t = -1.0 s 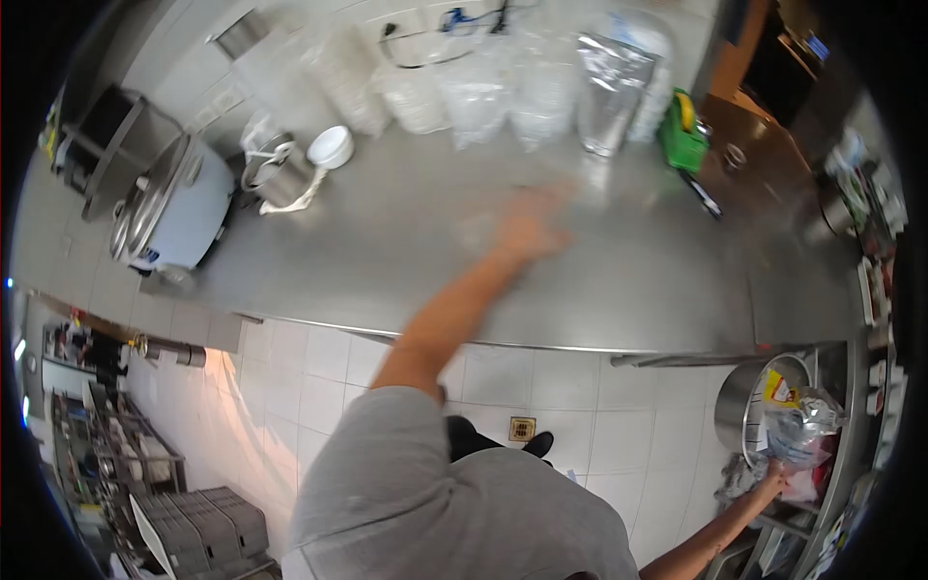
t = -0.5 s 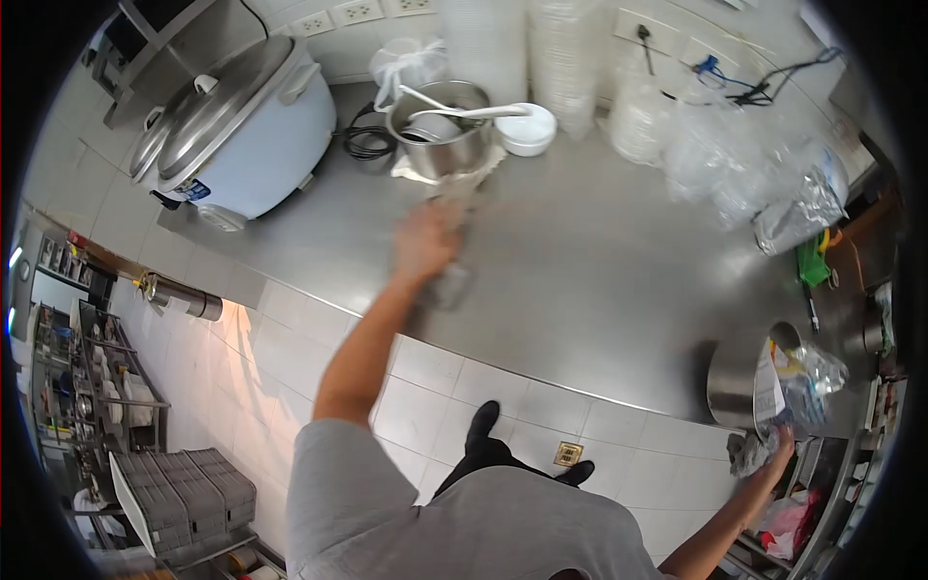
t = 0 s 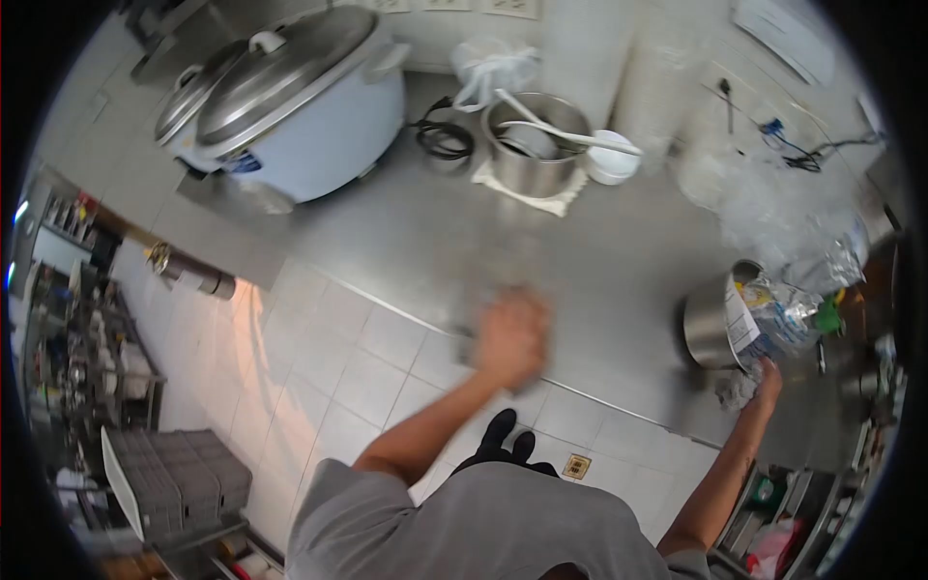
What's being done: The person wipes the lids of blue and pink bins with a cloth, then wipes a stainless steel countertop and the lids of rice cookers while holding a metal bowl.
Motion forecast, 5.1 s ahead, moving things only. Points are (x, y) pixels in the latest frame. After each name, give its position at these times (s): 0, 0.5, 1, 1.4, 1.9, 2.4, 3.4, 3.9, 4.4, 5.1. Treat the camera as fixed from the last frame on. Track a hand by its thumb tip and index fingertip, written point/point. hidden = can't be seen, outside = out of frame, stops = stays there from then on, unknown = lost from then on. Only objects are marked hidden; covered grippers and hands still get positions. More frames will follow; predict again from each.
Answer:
grey-beige wiping cloth: (503, 331) (298, 259) (299, 261) (215, 221) (217, 223) (199, 196) (253, 199) (296, 204) (306, 163) (348, 82)
metal bowl with plastic wrappers: (737, 319) (720, 321) (616, 271) (530, 250) (485, 226) (388, 240) (350, 282) (400, 393) (398, 407) (412, 430)
left hand: (534, 337)/(541, 302) (325, 245)/(294, 243) (302, 246)/(269, 247) (237, 213)/(220, 213) (220, 209)/(203, 211) (204, 202)/(199, 188) (302, 126)/(305, 118) (294, 225)/(307, 216) (299, 178)/(310, 174) (347, 64)/(370, 35)
right hand: (762, 357)/(760, 350) (759, 356)/(754, 348) (674, 299)/(670, 293) (574, 288)/(575, 284) (515, 265)/(521, 262) (371, 267)/(393, 272) (306, 316)/(336, 326) (371, 437)/(385, 438) (372, 455)/(384, 455) (381, 465)/(393, 468)

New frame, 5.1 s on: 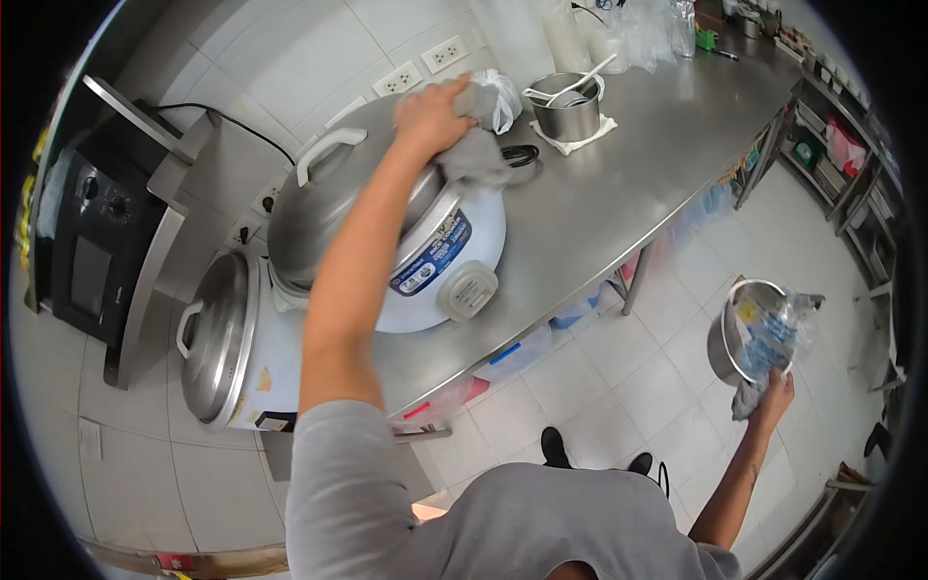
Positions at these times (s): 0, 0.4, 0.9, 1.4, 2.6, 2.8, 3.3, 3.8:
grey-beige wiping cloth: (476, 142) (456, 178) (541, 315) (674, 220) (693, 174) (669, 140) (768, 117) (743, 129)
metal bowl with plastic wrappers: (754, 332) (733, 318) (780, 387) (791, 404) (838, 242) (840, 209) (792, 94) (673, 87)
left hand: (465, 122)/(460, 85) (442, 237)/(463, 204) (530, 339)/(537, 300) (678, 235)/(684, 211) (699, 188)/(678, 160) (678, 141)/(649, 121) (779, 120)/(771, 107) (762, 142)/(746, 128)
right hand: (772, 371)/(774, 365) (752, 355)/(753, 349) (789, 422)/(791, 417) (801, 438)/(804, 432) (855, 260)/(854, 257) (855, 224)/(855, 223) (813, 99)/(814, 101) (688, 85)/(684, 84)

